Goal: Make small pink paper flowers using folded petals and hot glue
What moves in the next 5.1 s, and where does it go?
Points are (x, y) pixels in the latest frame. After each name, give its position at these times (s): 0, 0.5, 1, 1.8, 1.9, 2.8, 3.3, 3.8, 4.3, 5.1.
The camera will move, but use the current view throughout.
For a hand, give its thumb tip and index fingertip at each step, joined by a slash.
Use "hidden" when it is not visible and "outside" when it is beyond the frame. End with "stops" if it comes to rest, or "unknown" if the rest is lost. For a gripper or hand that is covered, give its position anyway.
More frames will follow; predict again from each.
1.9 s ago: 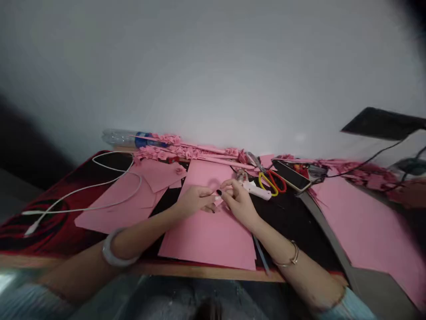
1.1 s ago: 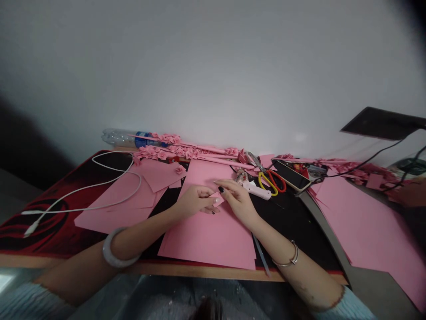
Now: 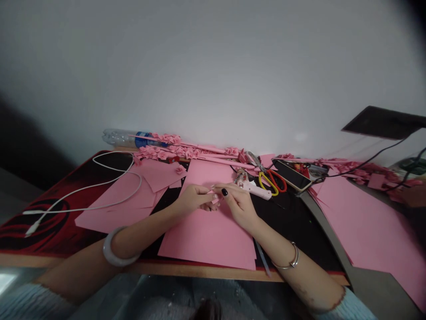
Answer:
left hand: (221, 197)/(216, 202) (222, 197)/(217, 203) (222, 206)/(219, 209) (222, 205)/(218, 209) (219, 196)/(217, 202) (214, 188)/(215, 198) (213, 192)/(216, 196) (216, 196)/(216, 196) (214, 197)/(213, 200) (214, 191)/(210, 196)
right hand: (224, 191)/(211, 194) (227, 191)/(211, 195) (218, 196)/(222, 202) (219, 194)/(226, 205) (223, 189)/(225, 196) (221, 191)/(220, 194) (221, 190)/(221, 194) (220, 192)/(219, 196) (219, 193)/(217, 197) (220, 192)/(216, 198)

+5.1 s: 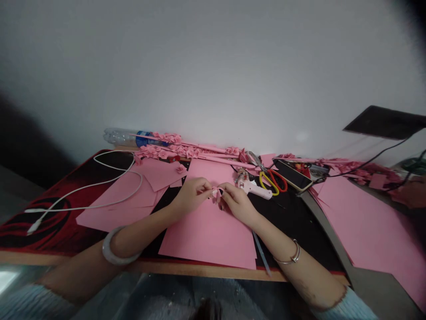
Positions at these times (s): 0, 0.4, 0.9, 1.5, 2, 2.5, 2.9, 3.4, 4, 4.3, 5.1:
small folded pink paper flower: (216, 192) (215, 190) (215, 190) (215, 192) (215, 197) (215, 203) (217, 202) (215, 195) stops
left hand: (214, 191)/(210, 196) (214, 189)/(212, 194) (213, 188)/(210, 194) (213, 190)/(213, 190) (213, 197)/(213, 200) (212, 204)/(211, 206) (217, 205)/(213, 205) (214, 198)/(205, 201) (215, 201)/(211, 205) stops
right hand: (221, 192)/(216, 197) (220, 191)/(216, 191) (219, 193)/(215, 191) (222, 193)/(219, 197) (220, 195)/(222, 201) (220, 199)/(224, 207) (218, 197)/(223, 202) (219, 195)/(224, 204) (220, 198)/(222, 205) stops

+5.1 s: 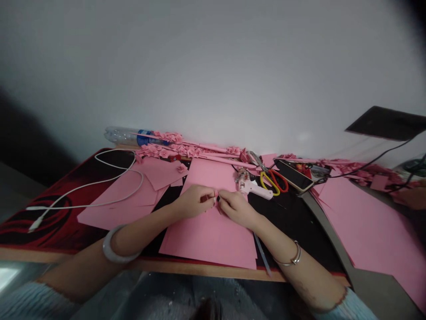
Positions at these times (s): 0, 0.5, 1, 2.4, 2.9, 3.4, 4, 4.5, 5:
left hand: (212, 200)/(210, 207) (211, 201)/(209, 207) (210, 199)/(205, 204) (216, 192)/(211, 200) (217, 194)/(213, 203) (215, 195)/(213, 203) (217, 195)/(214, 202) (223, 194)/(216, 200) (225, 197)/(218, 206)
right hand: (221, 200)/(222, 207) (221, 201)/(222, 207) (220, 200)/(222, 206) (220, 193)/(223, 200) (221, 194)/(225, 202) (219, 191)/(226, 202) stops

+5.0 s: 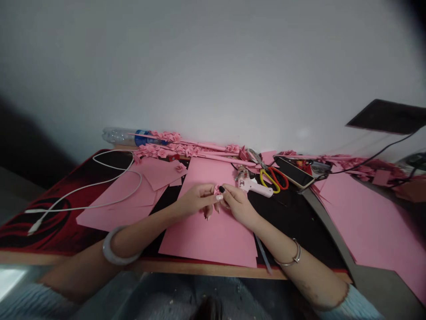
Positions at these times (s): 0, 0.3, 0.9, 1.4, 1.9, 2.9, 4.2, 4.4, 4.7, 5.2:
left hand: (224, 196)/(217, 205) (223, 197)/(217, 207) (223, 196)/(215, 206) (221, 191)/(214, 204) (219, 190)/(214, 204) (220, 197)/(214, 208) (217, 198)/(215, 206) (217, 198)/(215, 207) (216, 199)/(215, 208) (221, 204)/(214, 205)
right hand: (220, 188)/(223, 201) (219, 187)/(224, 201) (218, 192)/(223, 203) (218, 190)/(220, 201) (222, 197)/(223, 203) (223, 203)/(219, 208) (217, 195)/(220, 202) (218, 197)/(221, 203) (218, 199)/(221, 204) (213, 202)/(217, 209)

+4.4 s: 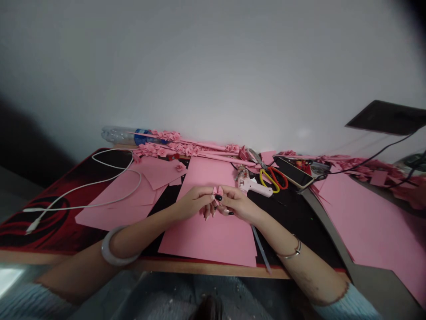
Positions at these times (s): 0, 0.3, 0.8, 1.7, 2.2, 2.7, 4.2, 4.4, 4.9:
left hand: (216, 198)/(215, 206) (215, 199)/(214, 207) (220, 203)/(214, 204) (222, 203)/(211, 203) (220, 192)/(210, 200) (219, 187)/(212, 202) stops
right hand: (218, 197)/(220, 202) (218, 198)/(220, 203) (213, 201)/(217, 208) (213, 203)/(212, 212) (213, 199)/(213, 206) (214, 195)/(217, 204) (215, 194)/(211, 183) (218, 193)/(210, 184) (221, 195)/(217, 197)

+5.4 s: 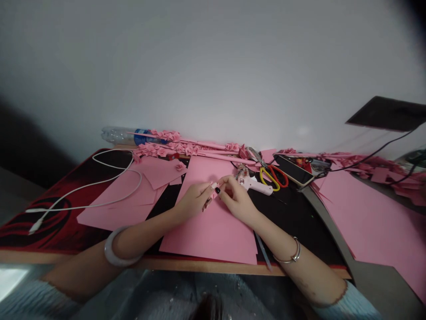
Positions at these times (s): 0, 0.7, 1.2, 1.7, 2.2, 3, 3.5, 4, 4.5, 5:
left hand: (216, 184)/(210, 200) (219, 187)/(211, 203) (219, 189)/(210, 205) (220, 191)/(212, 206) (219, 191)/(212, 204) (217, 191)/(215, 198) (224, 193)/(213, 202) (220, 192)/(212, 200) (219, 192)/(212, 198) (210, 186)/(209, 197)
right hand: (219, 191)/(218, 188) (221, 195)/(225, 200) (222, 195)/(225, 202) (216, 191)/(220, 204) (218, 189)/(221, 203) (221, 189)/(227, 201) (220, 189)/(226, 202) (219, 188)/(226, 200) (220, 189)/(224, 201) (220, 184)/(223, 198)

